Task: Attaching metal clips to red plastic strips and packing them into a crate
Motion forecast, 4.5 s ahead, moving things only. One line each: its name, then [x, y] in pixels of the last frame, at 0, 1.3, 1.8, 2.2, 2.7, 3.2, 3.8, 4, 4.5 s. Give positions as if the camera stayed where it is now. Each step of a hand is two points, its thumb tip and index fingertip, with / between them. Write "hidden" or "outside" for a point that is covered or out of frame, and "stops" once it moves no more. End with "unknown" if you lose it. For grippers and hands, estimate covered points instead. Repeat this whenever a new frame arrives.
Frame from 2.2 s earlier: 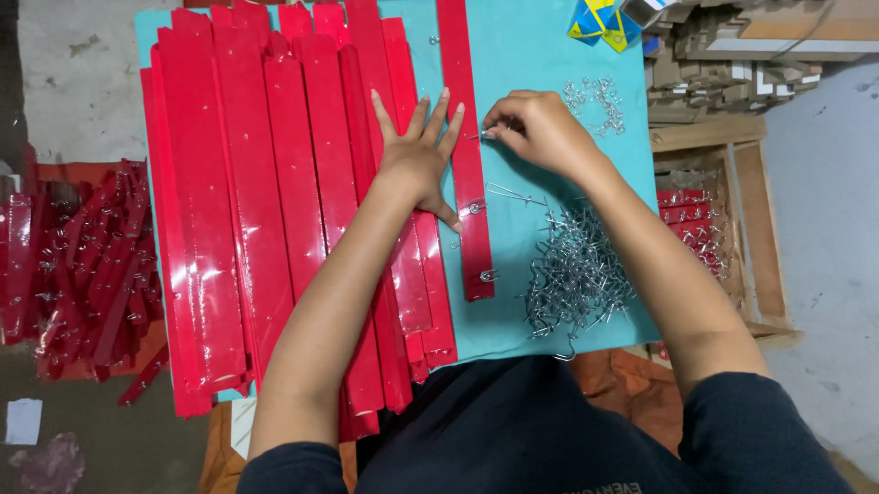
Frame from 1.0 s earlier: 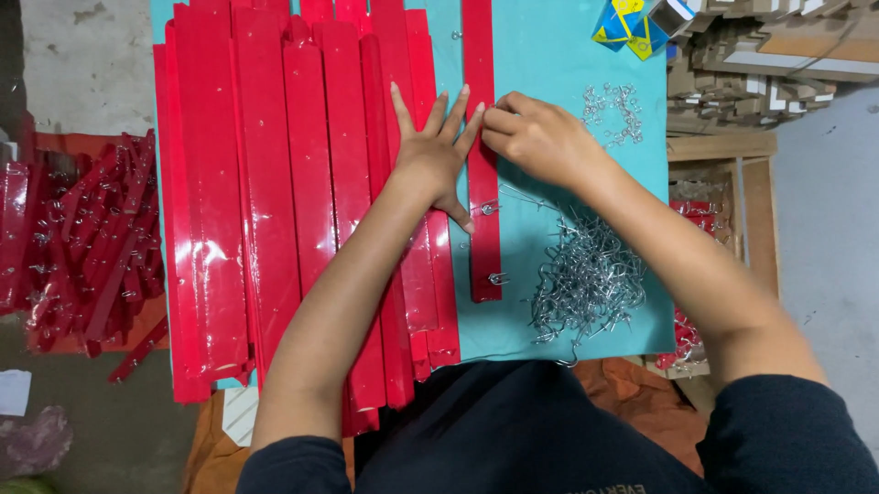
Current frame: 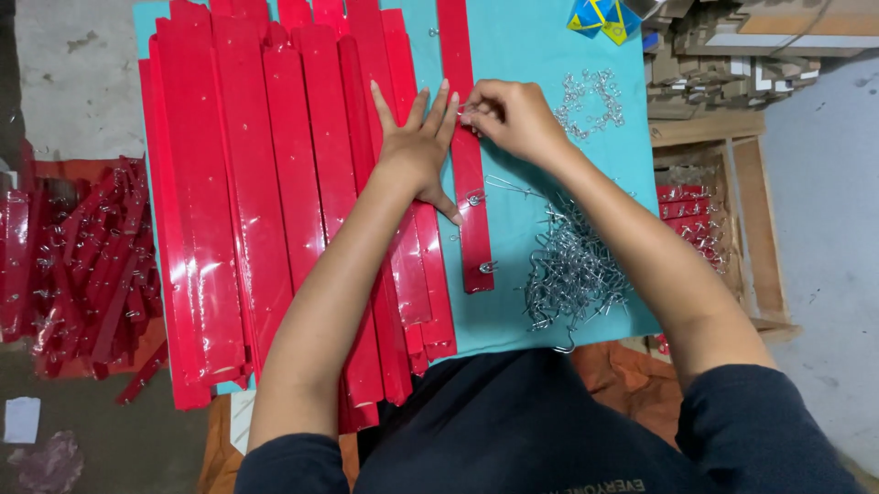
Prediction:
metal wire clip: hidden [586, 207] [607, 192] [614, 179] [484, 85] [472, 48] [457, 51] stops
right hand: [465, 117]/[471, 115] [583, 220]/[588, 210] [612, 188]/[604, 172] [622, 156]/[614, 149] [492, 60]/[489, 59] [472, 23]/[482, 30] [467, 40]/[471, 46] [458, 42]/[472, 45] [550, 211]/[549, 195]

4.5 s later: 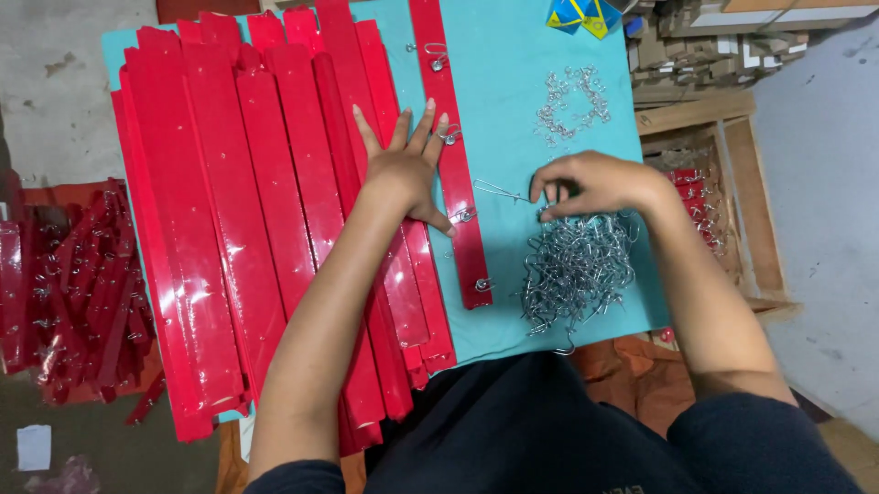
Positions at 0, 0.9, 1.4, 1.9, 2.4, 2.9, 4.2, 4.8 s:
red plastic strip: [450, 140] [450, 140] [450, 140] [450, 140] [450, 140] [457, 159] [455, 145] [452, 136]
metal wire clip: [452, 137] [452, 137] [452, 137] [452, 137] [452, 137] [468, 157] [460, 146] [456, 137]
metal wire clip: [437, 58] [437, 58] [437, 58] [437, 58] [437, 58] [451, 71] hidden [439, 40]
metal wire clip: hidden [463, 18] outside outside outside outside outside outside
left hand: [451, 236]/[444, 121] [448, 245]/[443, 126] [445, 244]/[442, 126] [444, 244]/[442, 124] [460, 182]/[417, 80] [456, 134]/[437, 106] [442, 112]/[432, 78] [440, 104]/[425, 68]
right hand: [541, 217]/[540, 200] [473, 12]/[482, 4] outside outside outside outside [422, 39]/[443, 56] [449, 140]/[458, 131]

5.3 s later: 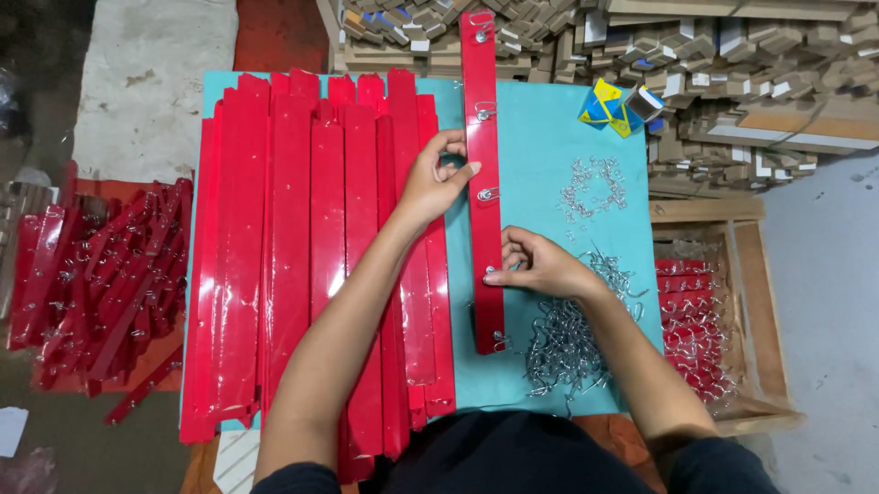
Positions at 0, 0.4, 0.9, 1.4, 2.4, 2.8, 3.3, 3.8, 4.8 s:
red plastic strip: [485, 193] [478, 185] [467, 173] [488, 175] [854, 282] [809, 261] [727, 238] [708, 233] [702, 243]
metal wire clip: [488, 195] [480, 186] [460, 177] [477, 177] [878, 288] [818, 260] [723, 239] [691, 239] [681, 248]
metal wire clip: [485, 111] [475, 102] [449, 90] hidden hidden [851, 245] [747, 235] [718, 237] [712, 244]
metal wire clip: [481, 30] [469, 16] outside hidden hidden outside [784, 231] [754, 235] [745, 239]
left hand: [479, 165]/[470, 134] [472, 155]/[462, 121] [455, 143]/[440, 115] [477, 138]/[460, 97] [823, 301]/[857, 274] [789, 300]/[754, 286] [699, 244]/[679, 238] [661, 228]/[655, 225] [646, 244]/[644, 242]
right hand: [491, 282]/[492, 255] [495, 326]/[490, 273] [482, 331]/[489, 271] [492, 332]/[506, 276] [702, 407]/[721, 365] [755, 295]/[738, 295] [698, 240]/[688, 255] [718, 256]/[722, 248] [696, 267]/[695, 266]

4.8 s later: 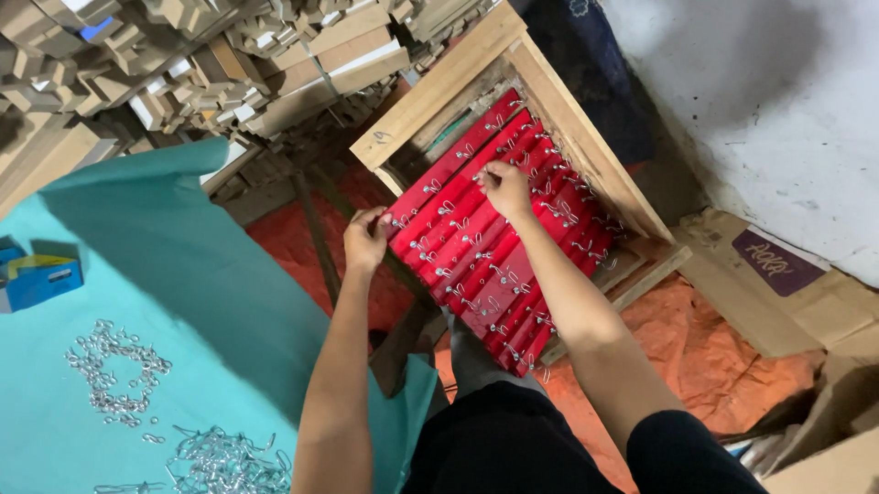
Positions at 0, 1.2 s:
red plastic strip: [452, 161] [445, 179]
left hand: [388, 215]/[387, 210] [362, 236]/[350, 223]
right hand: [481, 175]/[479, 172] [471, 212]/[490, 185]

